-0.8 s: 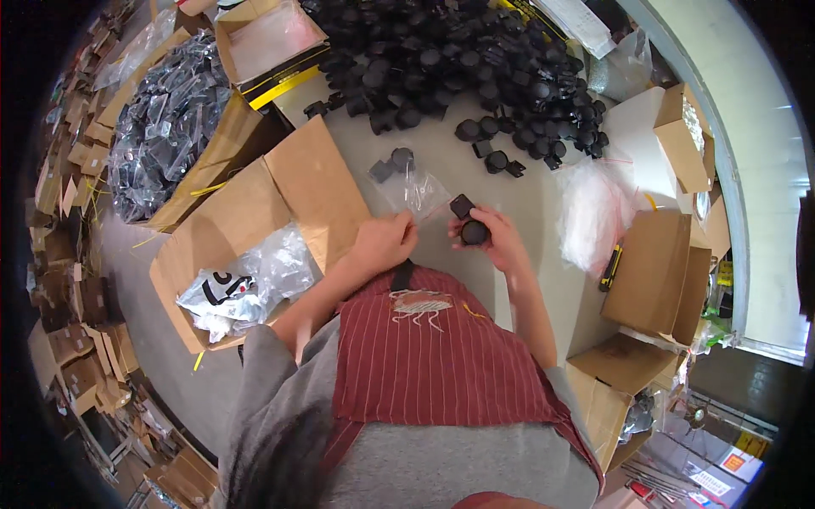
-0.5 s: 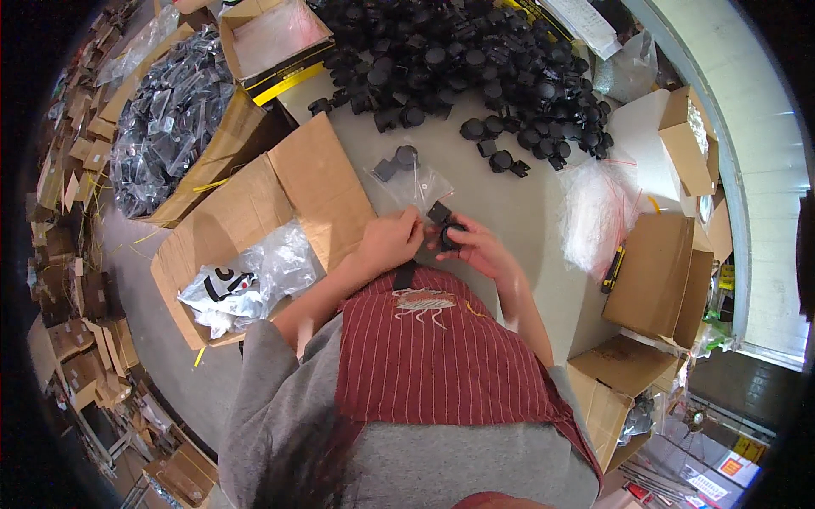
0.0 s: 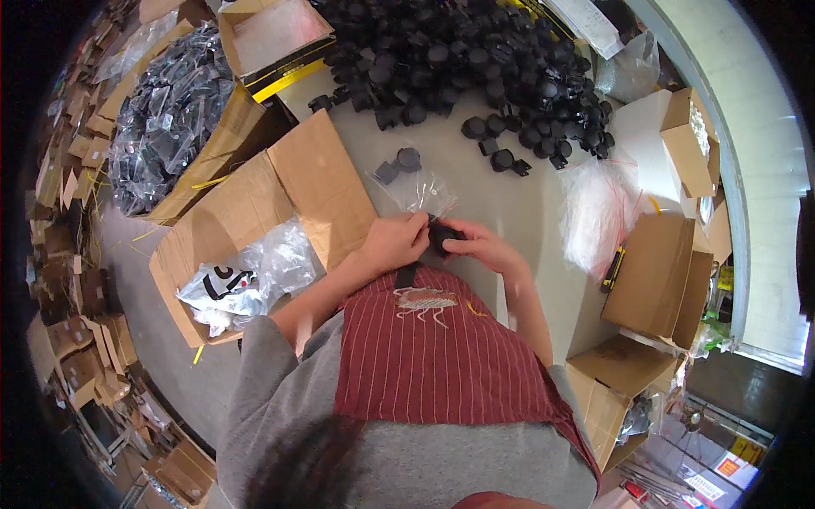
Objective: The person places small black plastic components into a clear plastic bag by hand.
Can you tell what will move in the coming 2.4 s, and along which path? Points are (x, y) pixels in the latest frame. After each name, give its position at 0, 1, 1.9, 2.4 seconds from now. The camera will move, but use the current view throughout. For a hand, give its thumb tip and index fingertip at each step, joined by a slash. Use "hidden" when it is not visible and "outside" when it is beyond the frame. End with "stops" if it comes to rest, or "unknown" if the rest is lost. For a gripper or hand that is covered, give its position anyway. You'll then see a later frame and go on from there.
clear plastic bag with black part inside: (414, 185) (417, 199) (420, 205) (427, 195)
small black plastic component: (442, 235) (442, 220) (428, 209) (430, 201)
left hand: (427, 232)/(420, 226) (428, 231)/(418, 228) (429, 249)/(423, 241) (415, 213)/(411, 209)
right hand: (449, 238)/(435, 223) (444, 232)/(450, 209) (446, 253)/(440, 238) (468, 232)/(449, 212)

